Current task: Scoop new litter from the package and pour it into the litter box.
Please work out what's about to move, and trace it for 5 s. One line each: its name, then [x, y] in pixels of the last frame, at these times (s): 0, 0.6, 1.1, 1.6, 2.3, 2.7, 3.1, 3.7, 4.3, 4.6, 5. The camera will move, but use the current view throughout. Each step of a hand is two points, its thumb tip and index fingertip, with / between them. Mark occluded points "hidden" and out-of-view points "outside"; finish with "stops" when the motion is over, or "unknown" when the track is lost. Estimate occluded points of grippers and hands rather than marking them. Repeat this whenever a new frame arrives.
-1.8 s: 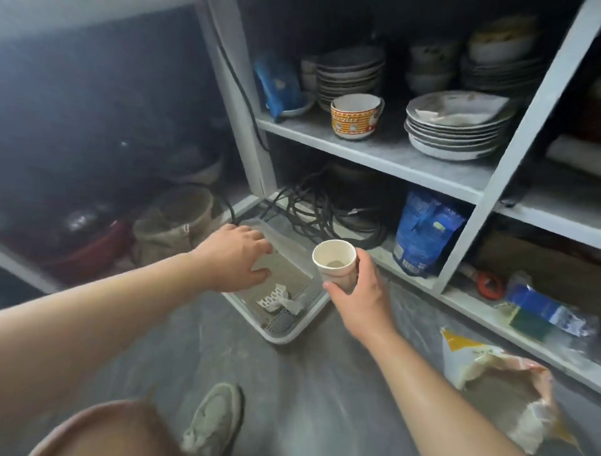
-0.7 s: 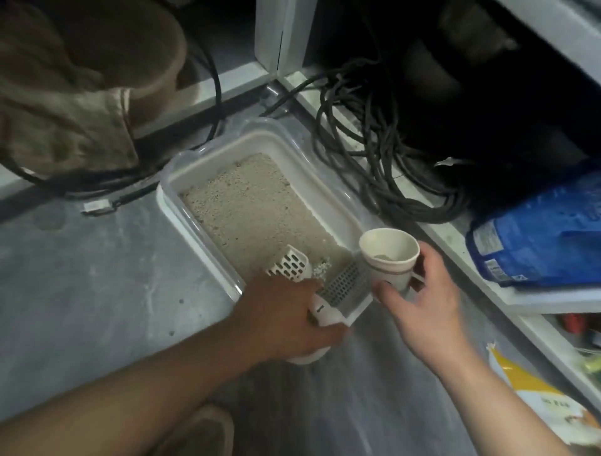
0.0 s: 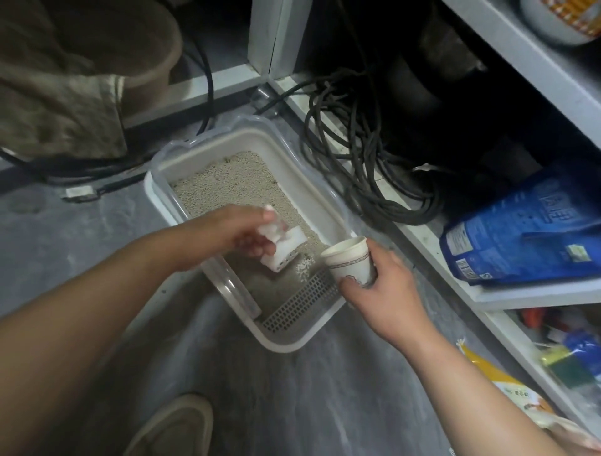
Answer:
white paper cup: [348, 262] [343, 266] [343, 269] [347, 267] [344, 268] [343, 271] [336, 277] [323, 276] [339, 273] [343, 287] [338, 278]
white slotted litter scoop: [282, 243] [271, 210] [271, 221] [271, 224] [263, 225] [264, 234] [265, 234] [250, 212] [252, 215] [263, 217] [263, 219]
left hand: [275, 219]/[284, 231] [266, 231]/[276, 212] [286, 279]/[288, 238] [288, 286]/[290, 244] [272, 298]/[280, 247] [272, 300]/[278, 253] [274, 298]/[280, 251] [259, 281]/[264, 229] [263, 281]/[264, 231] [276, 285]/[277, 234] [280, 286]/[278, 235]
right hand: [343, 281]/[349, 242] [336, 284]/[342, 256] [340, 289]/[344, 258] [339, 283]/[343, 257] [338, 283]/[343, 261] [336, 288]/[342, 272] [331, 292]/[336, 269] [319, 292]/[323, 268] [334, 291]/[336, 265] [342, 306]/[341, 275] [335, 296]/[336, 265]

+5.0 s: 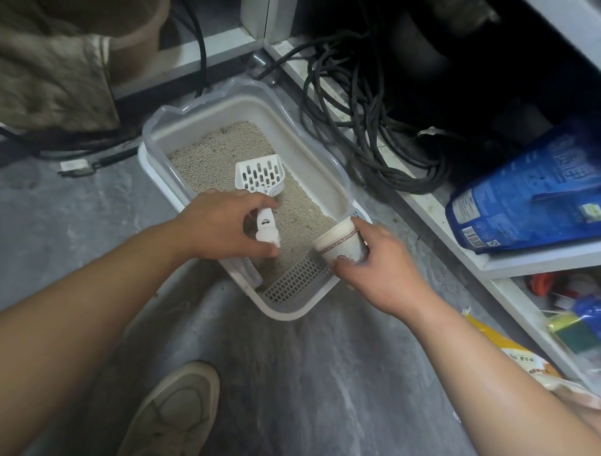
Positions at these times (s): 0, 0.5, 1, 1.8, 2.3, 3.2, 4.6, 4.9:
white paper cup: [340, 244] [308, 250] [298, 224] [312, 183] [314, 162] [314, 220] [343, 220] [417, 272]
white slotted litter scoop: [263, 191] [239, 172] [230, 161] [233, 162] [232, 165] [231, 163] [258, 186] [272, 204]
left hand: [280, 251]/[278, 203] [252, 237]/[254, 184] [240, 225]/[242, 170] [239, 221]/[243, 167] [238, 220]/[242, 171] [242, 222]/[242, 171] [276, 249]/[274, 199] [311, 268]/[295, 222]
right hand: [337, 261]/[338, 231] [303, 272]/[307, 238] [296, 242]/[303, 214] [313, 201]/[324, 172] [315, 184]/[328, 162] [318, 240]/[328, 227] [332, 240]/[357, 195] [390, 279]/[436, 244]

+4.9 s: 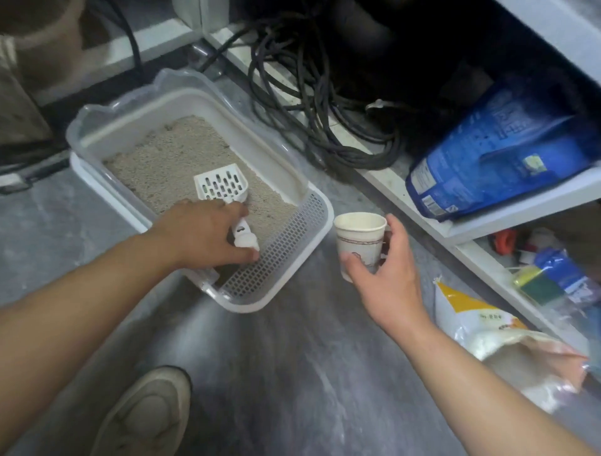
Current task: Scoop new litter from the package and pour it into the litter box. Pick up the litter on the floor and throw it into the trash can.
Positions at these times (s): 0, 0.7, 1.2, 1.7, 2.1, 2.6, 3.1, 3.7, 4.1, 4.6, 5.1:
white paper cup: [361, 243] [482, 356] [466, 344] [525, 379] [525, 386] [491, 363] [495, 357] [496, 371] [496, 371] hidden hidden
white slotted litter scoop: [227, 196] [234, 200] [237, 195] [237, 210] [237, 210] [237, 210] [237, 210] [237, 210] [240, 208] [232, 217] [230, 220]
left hand: [264, 255]/[247, 211] [289, 266]/[261, 230] [303, 272]/[268, 223] [409, 339]/[410, 294] [433, 397]/[451, 360] [407, 388]/[425, 353] [401, 384]/[423, 352] [348, 325]/[347, 295] [251, 272]/[252, 256] [214, 268]/[214, 254] [180, 266]/[184, 251]
right hand: [344, 255]/[387, 214] [462, 363]/[515, 347] [447, 351]/[497, 329] [504, 380]/[561, 370] [518, 387]/[550, 391] [489, 361]/[493, 366] [498, 360]/[513, 364] [380, 270]/[380, 275] [267, 232]/[288, 237] [262, 249]/[270, 236] [267, 266]/[277, 253]

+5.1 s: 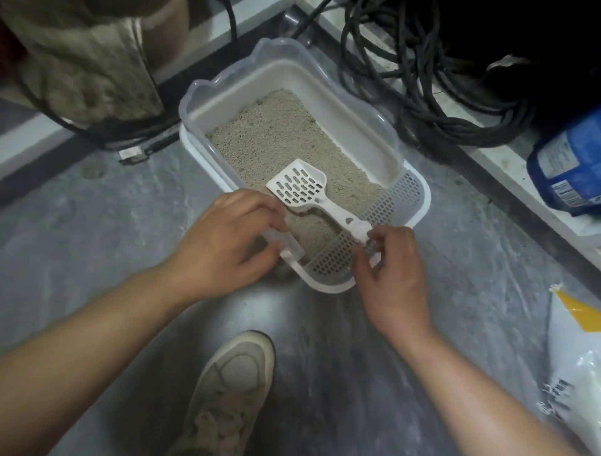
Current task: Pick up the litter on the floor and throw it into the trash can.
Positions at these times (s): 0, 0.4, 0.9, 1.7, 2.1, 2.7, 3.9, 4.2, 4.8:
small grey litter bits: hidden hidden [207, 269] [207, 269] [207, 269] [207, 269] [153, 276] [139, 278] [136, 275]
left hand: [275, 240]/[279, 226] [212, 301]/[214, 282] [174, 286]/[175, 277] [116, 257]/[170, 273] outside [117, 250]/[163, 270] [127, 251]/[178, 265] [108, 241]/[157, 249] [105, 235]/[154, 245]
right hand: [359, 249]/[369, 237] [268, 333]/[270, 317] [252, 285]/[248, 253] [228, 269]/[231, 272] [241, 294]/[243, 293] [259, 310]/[263, 311] [135, 297]/[140, 286] [194, 257]/[201, 242] [207, 258]/[204, 252]

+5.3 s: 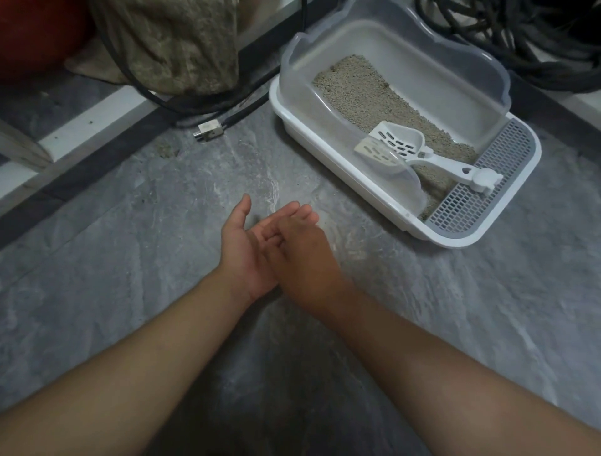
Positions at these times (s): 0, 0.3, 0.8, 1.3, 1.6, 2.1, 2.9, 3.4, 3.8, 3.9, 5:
small grey litter bits: [241, 248] [246, 247] [254, 246] [251, 247] [249, 245] [247, 241] [251, 249] [259, 252] [263, 256] [262, 253] [265, 257]
left hand: [252, 196]/[300, 211] [244, 195]/[293, 208] [225, 198]/[277, 211] [224, 202]/[272, 214] [239, 202]/[286, 218] [221, 198]/[267, 207] [228, 204]/[274, 216] [237, 206]/[282, 220] [246, 207]/[289, 220] [243, 206]/[285, 219] [248, 209]/[290, 224]
right hand: [270, 243]/[263, 236] [293, 228]/[286, 228] [303, 242]/[309, 241] [308, 244]/[304, 242] [266, 272]/[259, 252] [347, 281]/[364, 257] [316, 287]/[309, 285] [307, 268]/[304, 275] unknown

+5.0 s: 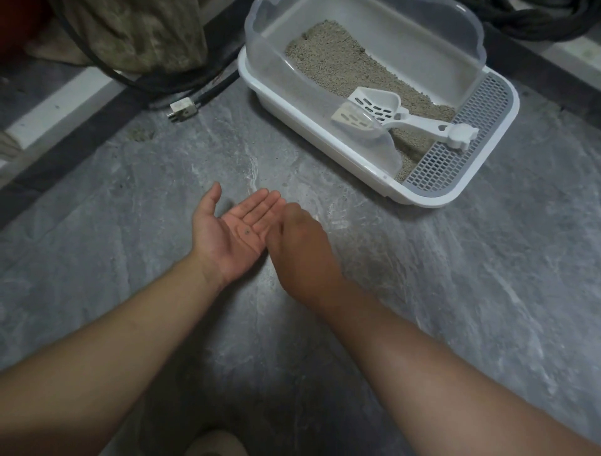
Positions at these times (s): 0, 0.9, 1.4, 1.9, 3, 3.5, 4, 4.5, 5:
small grey litter bits: [247, 232] [249, 236] [255, 236] [267, 234] [258, 236] [237, 218] [229, 224] [238, 227] [256, 235]
left hand: [223, 182]/[269, 196] [228, 185]/[273, 200] [235, 187]/[279, 202] [248, 186]/[291, 201] [239, 188]/[281, 204] [211, 173]/[255, 181] [204, 181]/[248, 187] [215, 181]/[258, 190] [237, 188]/[282, 201]
right hand: [279, 230]/[279, 230] [306, 274]/[312, 256] [309, 260]/[303, 256] [298, 229]/[302, 227] [304, 241]/[303, 247] [295, 240]/[301, 220] [292, 263]/[288, 267] [301, 261]/[285, 245] [267, 233]/[254, 223]

